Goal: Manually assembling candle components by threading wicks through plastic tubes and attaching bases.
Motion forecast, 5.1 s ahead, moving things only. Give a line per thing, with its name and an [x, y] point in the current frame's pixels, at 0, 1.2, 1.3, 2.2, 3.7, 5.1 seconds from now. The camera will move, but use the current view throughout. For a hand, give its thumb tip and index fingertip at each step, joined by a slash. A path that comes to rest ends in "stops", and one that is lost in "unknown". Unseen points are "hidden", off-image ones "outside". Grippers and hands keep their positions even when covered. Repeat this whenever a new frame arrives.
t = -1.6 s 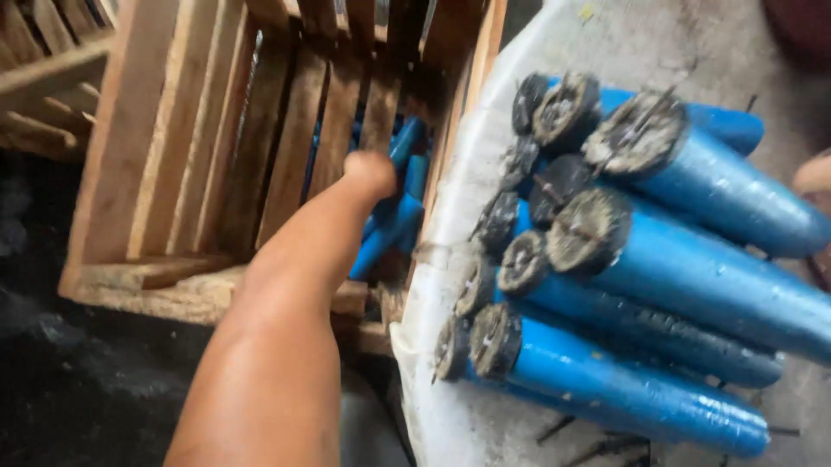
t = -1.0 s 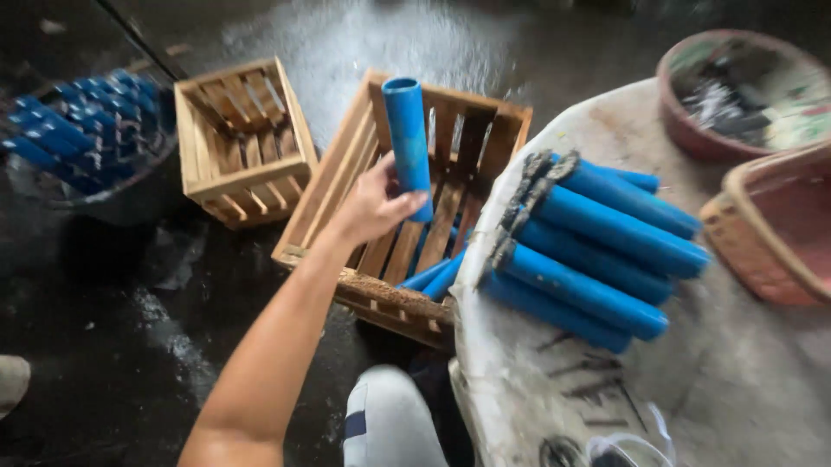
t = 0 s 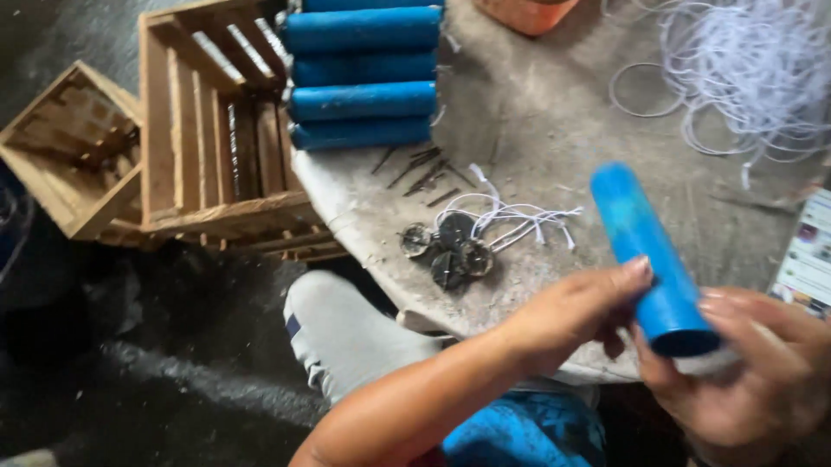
blue plastic tube: [649, 259] [613, 280] [615, 281] [615, 288] [623, 294] hidden
black round base with white wick: [476, 257] [478, 204] [487, 197] [678, 246] [643, 285] [645, 278]
left hand: [645, 267]/[652, 319] [499, 235]/[496, 185] [519, 233]/[513, 170] [745, 304]/[699, 233] [686, 345]/[666, 259] [693, 336]/[703, 252]
right hand: [641, 320]/[717, 314] [615, 309]/[656, 253] [617, 310]/[651, 252] [677, 331]/[676, 238] [599, 304]/[616, 303] [624, 311]/[630, 308]

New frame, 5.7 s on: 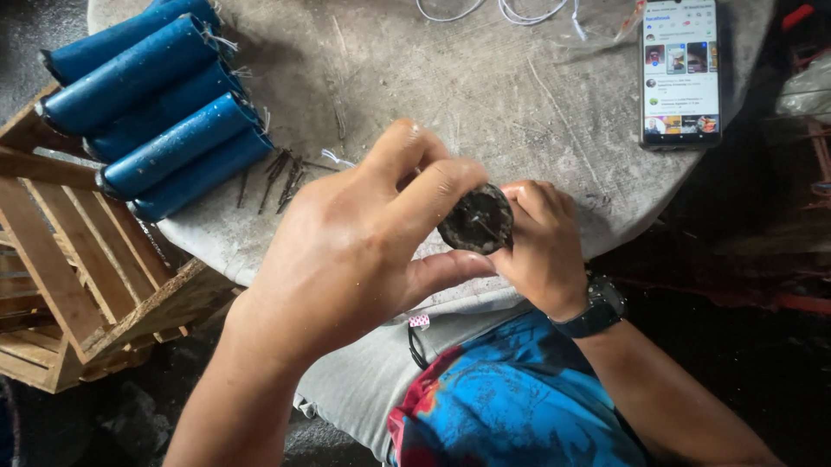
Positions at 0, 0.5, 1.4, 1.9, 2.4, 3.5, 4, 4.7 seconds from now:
blue plastic tube: hidden hidden [417, 253] hidden hidden [444, 218] [442, 227] [477, 199]
black round base with white wick: [475, 218] [473, 218] [455, 225] hidden hidden [143, 174] outside [434, 210]
left hand: [504, 263]/[476, 182] [503, 265]/[472, 177] [497, 278]/[438, 194] unknown
right hand: [495, 220]/[500, 218] [485, 216]/[497, 213] [499, 240]/[496, 217] [492, 250]/[505, 140] [411, 300]/[400, 122] [449, 246]/[440, 213] [440, 265]/[464, 194] [464, 260]/[481, 173]

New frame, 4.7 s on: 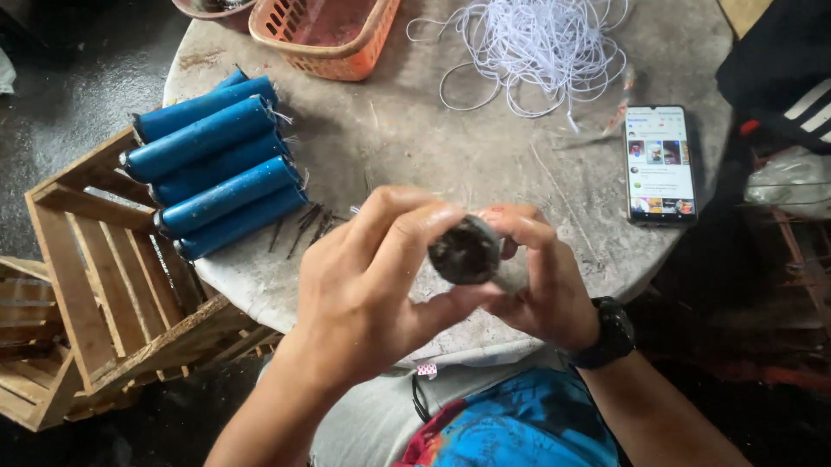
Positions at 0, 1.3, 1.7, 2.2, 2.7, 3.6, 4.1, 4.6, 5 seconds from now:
blue plastic tube: [491, 249] [562, 185] [516, 208] [423, 270] [436, 337] [460, 330] [443, 313] [453, 304] [453, 292]
black round base with white wick: [464, 250] [611, 103] [531, 137] hidden hidden [413, 326] [400, 325] hidden hidden
rusty metal nail: hidden hidden hidden hidden hidden hidden [289, 243] [422, 317] [425, 309]
left hand: [503, 287]/[452, 211] [379, 294]/[395, 280] [427, 301]/[445, 295] [410, 244]/[406, 249] [420, 314]/[408, 311] [295, 240]/[297, 244] [276, 258]/[282, 249] [381, 333]/[382, 336] [404, 326]/[405, 339]
right hand: [478, 298]/[494, 229] [628, 133]/[586, 125] [540, 185]/[514, 167] [482, 255]/[463, 256] [442, 318]/[440, 289] [486, 301]/[498, 296] [463, 269]/[473, 269] [463, 266]/[474, 274] [471, 271]/[484, 278]

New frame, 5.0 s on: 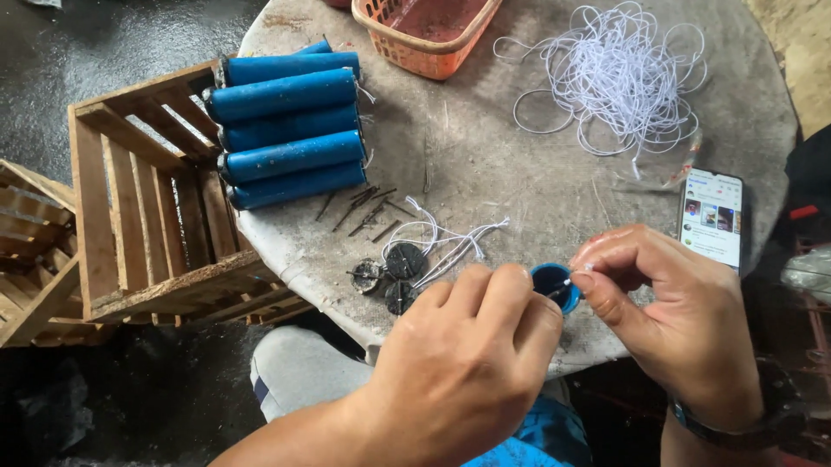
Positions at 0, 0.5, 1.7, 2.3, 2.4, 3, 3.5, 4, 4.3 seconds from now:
blue plastic tube: [552, 288] [552, 288] [557, 286] [565, 268] [561, 271] [540, 290] [534, 293] [537, 284] [537, 279]
rusty metal nail: [556, 293] hidden hidden hidden hidden [540, 299] [547, 307] [548, 300] [550, 285]
left hand: [534, 304]/[523, 318] [528, 307]/[516, 324] [538, 310]/[528, 330] [548, 295]/[544, 293] [544, 296]/[539, 304] [523, 320]/[535, 348] [541, 353]/[540, 375] [539, 341]/[526, 365] [543, 331]/[528, 358]
right hand: [580, 271]/[586, 282] [581, 273]/[586, 284] [577, 270]/[589, 282] [582, 284]/[581, 279] [583, 284]/[578, 279] [566, 282]/[571, 279] [541, 323]/[560, 283] [547, 319]/[570, 256] [545, 307]/[569, 249]

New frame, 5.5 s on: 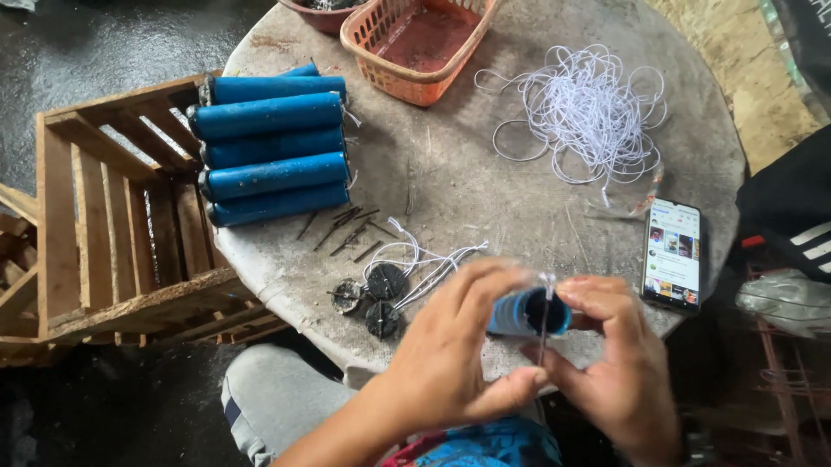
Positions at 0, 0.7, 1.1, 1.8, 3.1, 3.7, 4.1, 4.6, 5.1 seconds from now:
blue plastic tube: [530, 313] [552, 316] [554, 325] [562, 332] [550, 325] [525, 326] [512, 320] stops
rusty metal nail: [544, 327] [562, 338] [561, 350] [568, 357] [560, 339] [545, 358] [531, 342] stops
left hand: [541, 372]/[527, 275] [569, 371]/[570, 270] [570, 384]/[565, 279] [579, 393]/[568, 292] [562, 383]/[552, 281] [537, 400]/[491, 401] [514, 379]/[504, 390] stops
right hand: [531, 357]/[568, 303] [572, 303]/[570, 301] [574, 310]/[578, 310] [591, 322]/[596, 328] [593, 358]/[604, 340] [506, 350]/[539, 316] [506, 352]/[523, 312] [512, 383]/[523, 313] [499, 356]/[524, 312]

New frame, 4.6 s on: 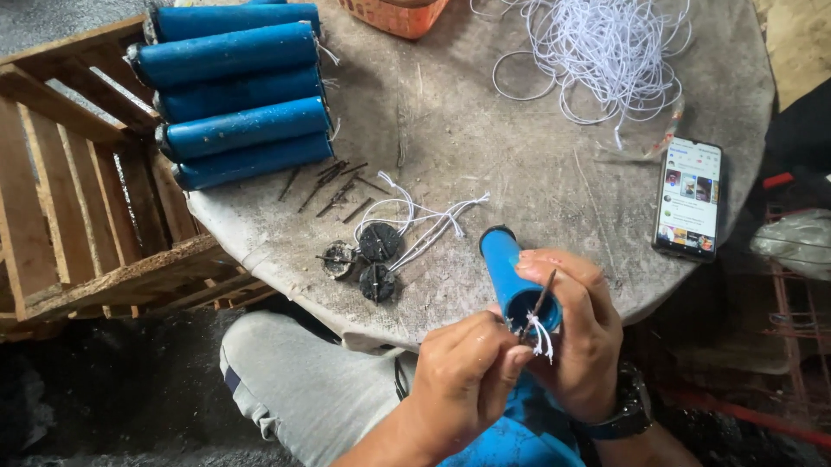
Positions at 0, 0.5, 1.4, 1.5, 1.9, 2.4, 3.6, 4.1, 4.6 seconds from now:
blue plastic tube: [517, 279] [519, 277] [490, 264] [465, 275] [471, 250] hidden hidden hidden hidden
black round base with white wick: [496, 235] [501, 233] [431, 293] [429, 291] [482, 282] [492, 274] [491, 187] [487, 175] [492, 176]
left hand: [523, 348]/[516, 356] [516, 347]/[511, 356] [463, 316]/[424, 259] [460, 316]/[424, 257] [467, 327]/[451, 257] [455, 306]/[457, 245] [478, 216]/[457, 177] [463, 195]/[455, 162] [478, 195]/[453, 153]
right hand: [517, 350]/[529, 271] [502, 319]/[530, 269] [542, 248]/[496, 245] [497, 304]/[485, 307] [500, 314]/[505, 253] [478, 315]/[483, 241] [502, 209]/[485, 165] [505, 193]/[475, 165] [483, 215]/[481, 160]

